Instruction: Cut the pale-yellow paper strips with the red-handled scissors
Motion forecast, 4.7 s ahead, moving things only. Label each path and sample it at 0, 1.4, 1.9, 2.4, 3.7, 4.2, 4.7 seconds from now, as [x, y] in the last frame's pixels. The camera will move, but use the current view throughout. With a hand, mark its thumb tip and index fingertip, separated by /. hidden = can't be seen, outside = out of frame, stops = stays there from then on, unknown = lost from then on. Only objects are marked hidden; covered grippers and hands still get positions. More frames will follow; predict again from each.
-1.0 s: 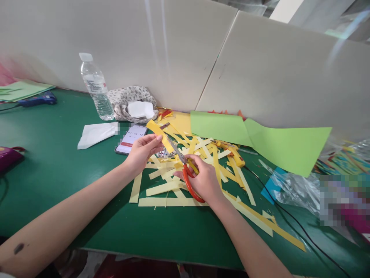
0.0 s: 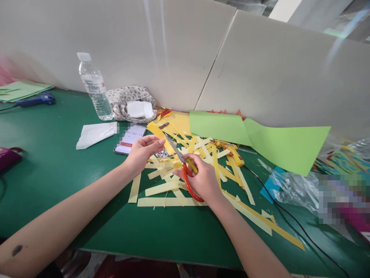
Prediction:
golden-yellow paper strip: [162, 137] [169, 147] [171, 149] [171, 149] [171, 154] [173, 157] [176, 161]
left hand: [164, 141]/[161, 140] [168, 147]/[163, 143] [171, 149]/[165, 144] [170, 148]/[165, 144] [170, 149]/[166, 150] [173, 152]/[169, 152] [177, 157]/[173, 155]

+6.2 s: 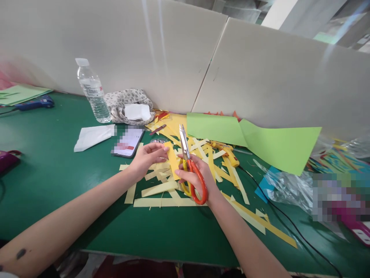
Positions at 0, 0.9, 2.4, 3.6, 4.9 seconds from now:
red-handled scissors: [188, 162] [213, 154] [210, 154] [205, 157] [203, 157]
golden-yellow paper strip: [173, 160] [181, 154] [182, 171] [185, 165] [186, 171]
left hand: [169, 149]/[167, 149] [166, 148]/[165, 151] [180, 176]/[180, 178] [184, 173]/[183, 173] [186, 178]/[184, 177]
right hand: [175, 170]/[178, 156] [196, 154]/[203, 144] [193, 158]/[200, 146] [188, 161]/[197, 148] [186, 164]/[194, 151]

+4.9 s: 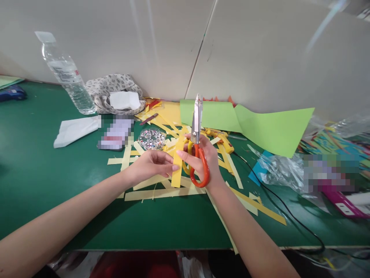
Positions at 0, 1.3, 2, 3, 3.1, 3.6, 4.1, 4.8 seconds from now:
red-handled scissors: [196, 144] [193, 147] [175, 156] [176, 156] stops
golden-yellow paper strip: [178, 161] [172, 163] [164, 151] [165, 150] [165, 150] [165, 150] [165, 148] [164, 147]
left hand: [179, 167]/[177, 166] [173, 159]/[170, 155] [160, 139]/[157, 140] [161, 140]/[162, 141] [161, 140]/[163, 140] [161, 140]/[163, 140] [161, 140]/[161, 140] [162, 142]/[162, 143]
right hand: [178, 153]/[187, 138] [176, 153]/[184, 139] [159, 168]/[170, 141] [160, 169]/[173, 146] [160, 169]/[173, 146] [162, 167]/[175, 148] [162, 165]/[175, 148] [165, 163]/[176, 147]

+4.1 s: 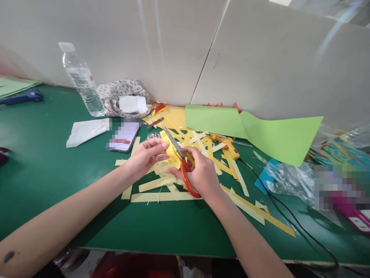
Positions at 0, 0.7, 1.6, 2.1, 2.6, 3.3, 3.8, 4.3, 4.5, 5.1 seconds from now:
red-handled scissors: [184, 160] [184, 162] [212, 148] [215, 145] [208, 144] [202, 142] stops
golden-yellow paper strip: [172, 152] [171, 151] [166, 151] [161, 157] [146, 157] [148, 167] [149, 167] [149, 167] [149, 167] hidden
pale-yellow paper strip: [166, 197] [166, 197] [166, 197] [166, 197] [166, 197] [166, 197] [187, 201] [185, 188] [179, 182] [170, 161]
left hand: [168, 144]/[169, 144] [169, 146]/[169, 147] [165, 144]/[161, 143] [164, 151]/[161, 145] [158, 141]/[158, 139] [160, 152]/[161, 152] [179, 208]/[175, 194] [172, 184]/[174, 186] [169, 162]/[174, 161] [167, 144]/[166, 142]
right hand: [169, 168]/[181, 152] [172, 167]/[182, 151] [202, 141]/[202, 142] [202, 142]/[209, 138] [206, 143]/[210, 132] [203, 145]/[206, 135] [201, 144]/[204, 136] [201, 144]/[204, 136] [200, 144]/[204, 137] [203, 143]/[206, 133]

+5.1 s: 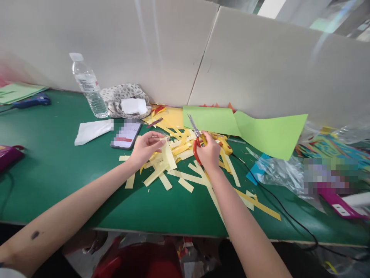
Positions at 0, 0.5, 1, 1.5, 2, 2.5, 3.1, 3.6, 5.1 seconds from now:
red-handled scissors: [197, 138] [177, 145] [184, 141] [183, 141] [184, 140] [184, 140] [176, 146] [175, 147] [187, 141]
pale-yellow paper strip: [168, 154] [168, 153] [172, 146] [171, 141] [172, 140] [172, 140] [164, 151] [161, 148] [170, 152]
left hand: [165, 139]/[164, 137] [167, 141]/[167, 134] [174, 155]/[170, 142] [172, 152]/[169, 138] [173, 151]/[169, 138] [173, 153]/[169, 138] [160, 134]/[157, 127] [155, 131]/[149, 125] [172, 159]/[160, 150]
right hand: [198, 139]/[201, 130] [168, 151]/[171, 140] [173, 146]/[177, 136] [170, 147]/[176, 135] [171, 144]/[177, 135] [172, 144]/[177, 134] [163, 155]/[167, 142] [165, 156]/[169, 141] [175, 138]/[181, 134]

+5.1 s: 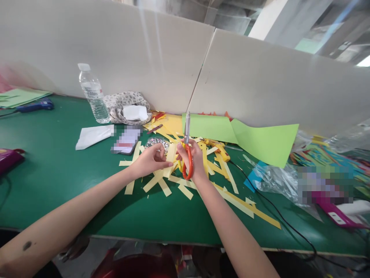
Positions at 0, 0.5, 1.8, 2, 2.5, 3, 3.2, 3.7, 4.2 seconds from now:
red-handled scissors: [186, 148] [190, 146] [198, 145] [200, 144] [188, 148] [189, 148] [186, 149] [175, 156] [173, 156]
pale-yellow paper strip: [170, 159] [173, 159] [177, 159] [178, 158] [172, 167] [170, 169] [170, 170] [166, 157] [166, 156]
left hand: [172, 166]/[161, 157] [171, 168]/[161, 159] [174, 172]/[163, 166] [174, 172]/[163, 166] [174, 161]/[167, 156] [173, 161]/[170, 160] [173, 160]/[170, 159] [164, 143]/[162, 144] [163, 142]/[161, 145]
right hand: [175, 146]/[181, 142] [176, 148]/[183, 140] [184, 144]/[191, 138] [185, 144]/[193, 137] [174, 152]/[180, 142] [174, 152]/[179, 142] [172, 153]/[178, 142] [164, 165]/[171, 142] [161, 166]/[168, 144]

